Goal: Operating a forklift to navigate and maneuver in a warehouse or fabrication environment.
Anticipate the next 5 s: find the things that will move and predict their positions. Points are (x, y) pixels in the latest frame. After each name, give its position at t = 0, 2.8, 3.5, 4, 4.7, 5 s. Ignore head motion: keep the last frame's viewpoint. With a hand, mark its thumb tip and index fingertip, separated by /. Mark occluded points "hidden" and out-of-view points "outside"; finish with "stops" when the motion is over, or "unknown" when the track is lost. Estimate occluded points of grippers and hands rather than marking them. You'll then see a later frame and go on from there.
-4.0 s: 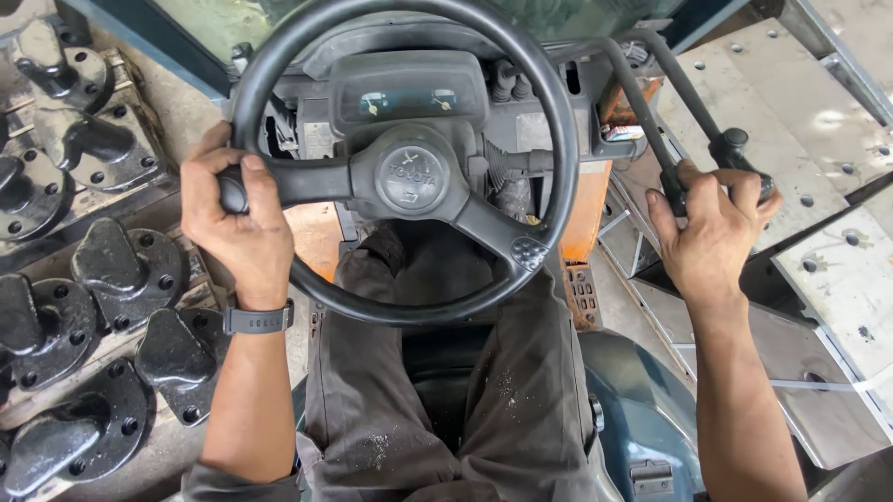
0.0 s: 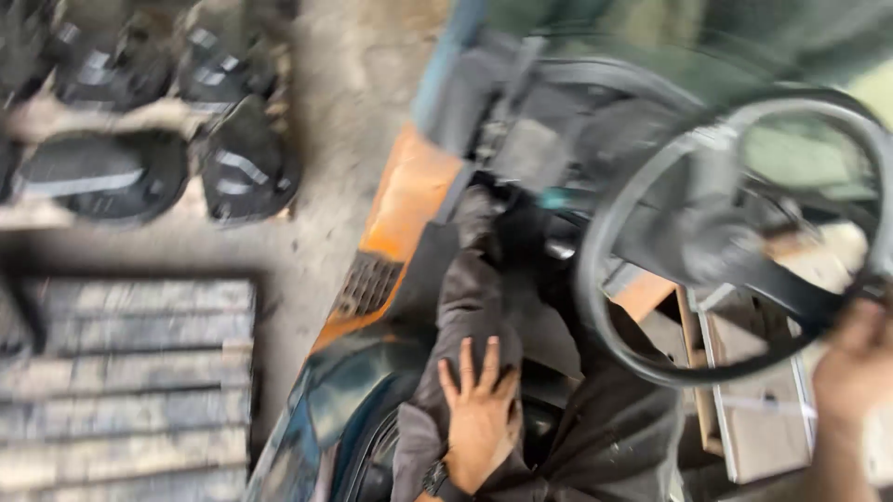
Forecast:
black steering wheel: hidden (759, 314) (781, 328) (798, 340) (747, 324) (734, 321)
left hand: (520, 410)/(515, 369) outside unknown

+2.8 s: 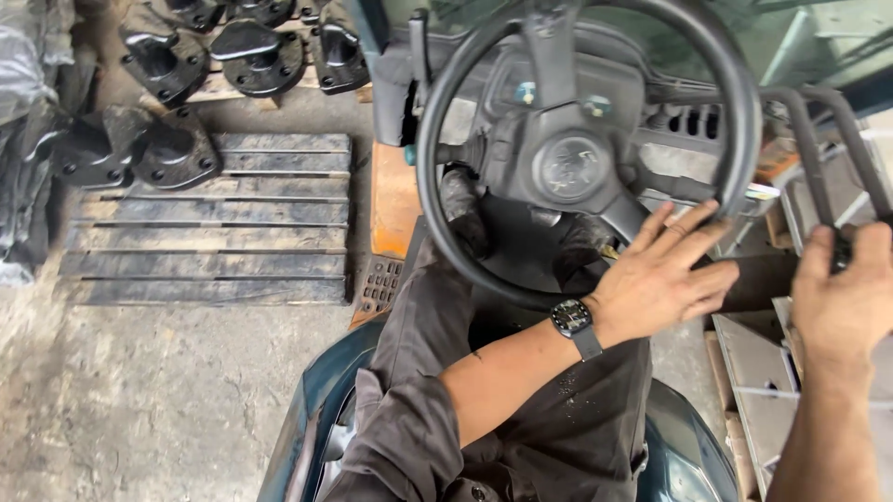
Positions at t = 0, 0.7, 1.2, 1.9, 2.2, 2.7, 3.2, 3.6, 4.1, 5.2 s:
black steering wheel: (575, 160) (582, 163) (587, 166) (566, 173) (555, 175) (550, 166) (572, 158) (561, 137) (565, 149) (534, 147)
hydraulic lever with small knob: (813, 174) (802, 167) (806, 174) (796, 207) (764, 245) (768, 238) (766, 227) (749, 212) (736, 224) (700, 206)
hydraulic lever with large grip: (865, 160) outside (876, 156) (805, 68) stops
right hand: (827, 262)/(837, 271) (822, 254)/(830, 263) (825, 251)/(836, 254) (804, 287)/(808, 290) (767, 322)/(771, 320) (767, 322)/(766, 326) (763, 330)/(762, 329) (749, 312)/(746, 311) (736, 312)/(738, 313) (713, 285)/(715, 288)

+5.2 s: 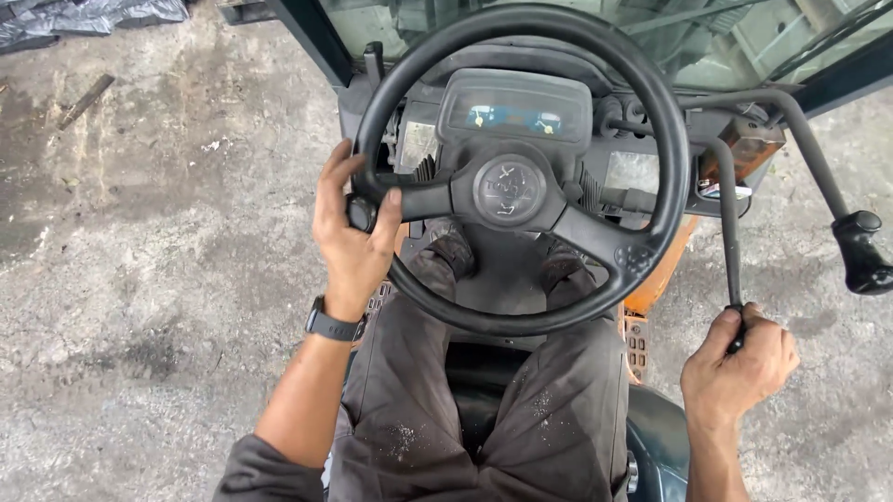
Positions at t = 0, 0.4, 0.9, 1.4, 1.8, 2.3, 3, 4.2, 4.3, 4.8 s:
black steering wheel: (512, 181) (513, 187) (526, 171) (501, 167) (514, 149) (523, 176) (506, 170) (490, 189) (483, 192) (488, 185)
hydraulic lever with small knob: (730, 230) (728, 227) (734, 220) (699, 205) (719, 192) (724, 216) (710, 212) (728, 164) (729, 171) (724, 155)
hydraulic lever with large grip: (823, 174) (823, 174) (823, 174) (823, 174) (823, 174) (823, 174) (823, 174) (866, 136) (863, 155) (816, 158)
left hand: (394, 192)/(359, 159) (411, 208)/(325, 168) (418, 192)/(386, 154) (378, 181)/(388, 167) (630, 287)/(635, 268) (497, 294)/(507, 258) (469, 301)/(479, 271) (509, 28)/(496, 7) (638, 93)/(652, 59) (377, 269)/(385, 254)
right hand: (732, 326)/(735, 328) (739, 323)/(740, 325) (742, 320)/(744, 321) (707, 289)/(711, 292) (727, 289)/(729, 291) (729, 300)/(731, 305) (720, 295)/(718, 304) (758, 243)/(765, 251) (754, 240)/(767, 250) (749, 249)/(758, 255)

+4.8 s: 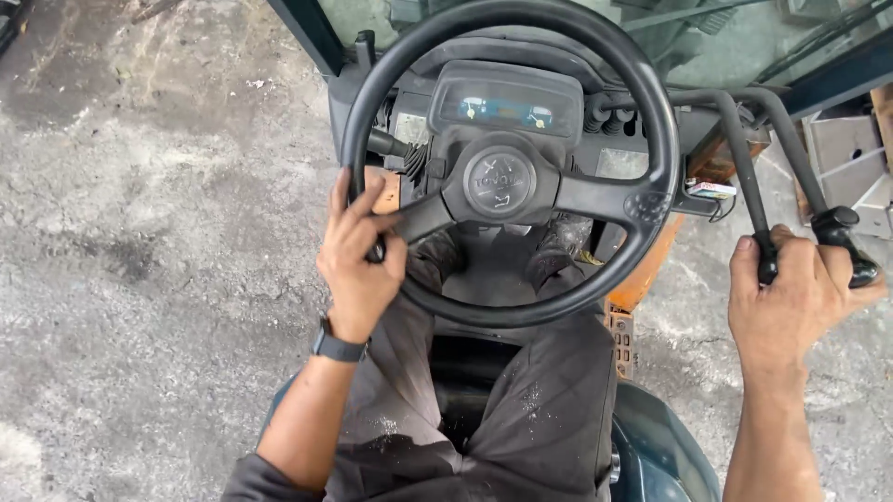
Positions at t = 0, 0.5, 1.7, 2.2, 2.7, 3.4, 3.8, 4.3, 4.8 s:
hydraulic lever with small knob: (744, 170) (739, 169) (754, 178) (761, 170) (775, 162) (777, 163) (776, 151) (795, 140) (802, 137)
hydraulic lever with large grip: (800, 167) (796, 158) (800, 171) (807, 166) (826, 151) (826, 154) (820, 146) (826, 144) (831, 143)
left hand: (391, 241)/(400, 228) (357, 147)/(361, 124) (364, 141)/(365, 129) (368, 151)/(367, 136) (370, 195)/(371, 185) (372, 196)/(374, 185) (369, 198)/(371, 185) (372, 196)/(370, 188) (367, 197)/(365, 190)
right hand: (758, 266)/(766, 273) (758, 263)/(766, 269) (772, 272)/(778, 274) (778, 267)/(790, 267) (786, 260)/(802, 261) (792, 266)/(806, 265) (792, 243)/(812, 246) (804, 236)/(834, 229) (810, 234)/(842, 224)

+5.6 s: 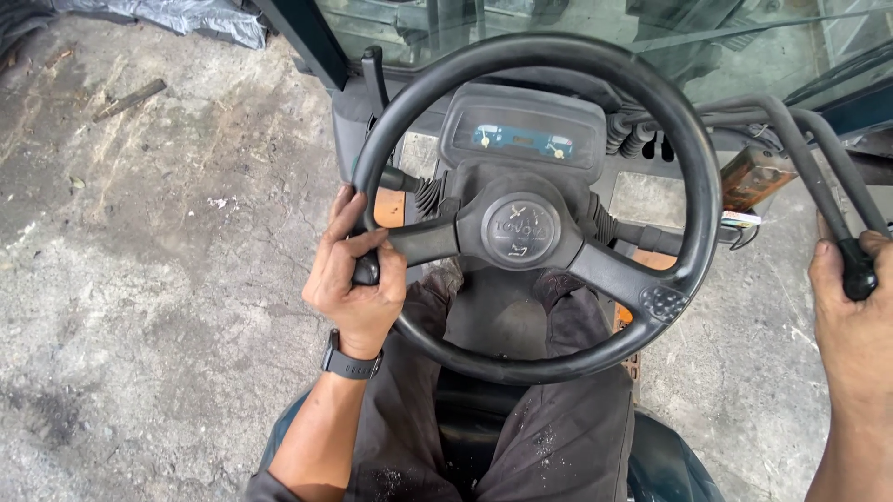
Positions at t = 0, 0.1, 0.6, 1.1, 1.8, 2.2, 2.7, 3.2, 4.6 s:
hydraulic lever with small knob: (806, 174) (803, 173) (805, 176) (794, 178) (795, 173) (802, 171) (817, 158) (810, 150) (815, 149)
hydraulic lever with large grip: (844, 174) (844, 175) (850, 178) (832, 183) (828, 184) (827, 176) hidden hidden hidden
left hand: (383, 235)/(381, 234) (381, 239)/(378, 239) (376, 243)/(376, 240) (379, 252)/(378, 248) (382, 258)/(381, 247) (381, 257)/(383, 244) (377, 251)/(384, 240) (383, 254)/(386, 242) (381, 258)/(384, 247)
right hand: (830, 268)/(862, 262) (826, 263)/(859, 261) (822, 275)/(856, 270) (814, 274)/(854, 271) (813, 256)/(854, 264) (820, 243)/(858, 251) (843, 243)/(865, 249) (834, 238)/(870, 242) (840, 230)/(866, 236)

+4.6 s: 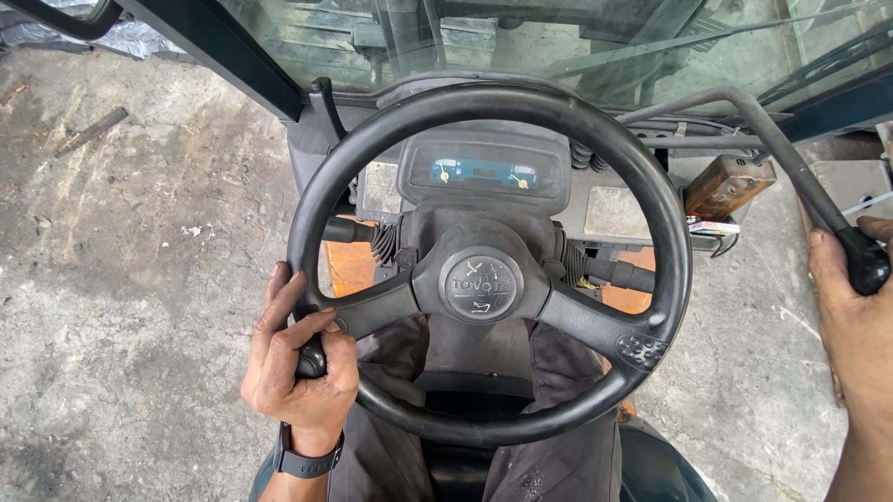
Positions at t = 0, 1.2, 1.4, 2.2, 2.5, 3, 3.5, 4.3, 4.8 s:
black direction selector stalk: (347, 231) (347, 231) (347, 231) (347, 231) (347, 231) (347, 243) (353, 269) (356, 263) (354, 259)
left hand: (324, 326)/(326, 315) (326, 331)/(328, 324) (325, 333)/(327, 324) (330, 337)/(329, 328) (333, 331)/(328, 324) (324, 278)/(314, 234) (339, 261)/(323, 273) (343, 252)/(329, 253) (338, 250)/(326, 253)
right hand: (822, 250)/(849, 254) (821, 253)/(845, 260) (822, 255)/(848, 262) (824, 255)/(850, 259) (827, 256)/(851, 262) (811, 240)/(857, 244) (812, 237)/(859, 246) (820, 251)/(865, 264) (829, 255)/(866, 262)

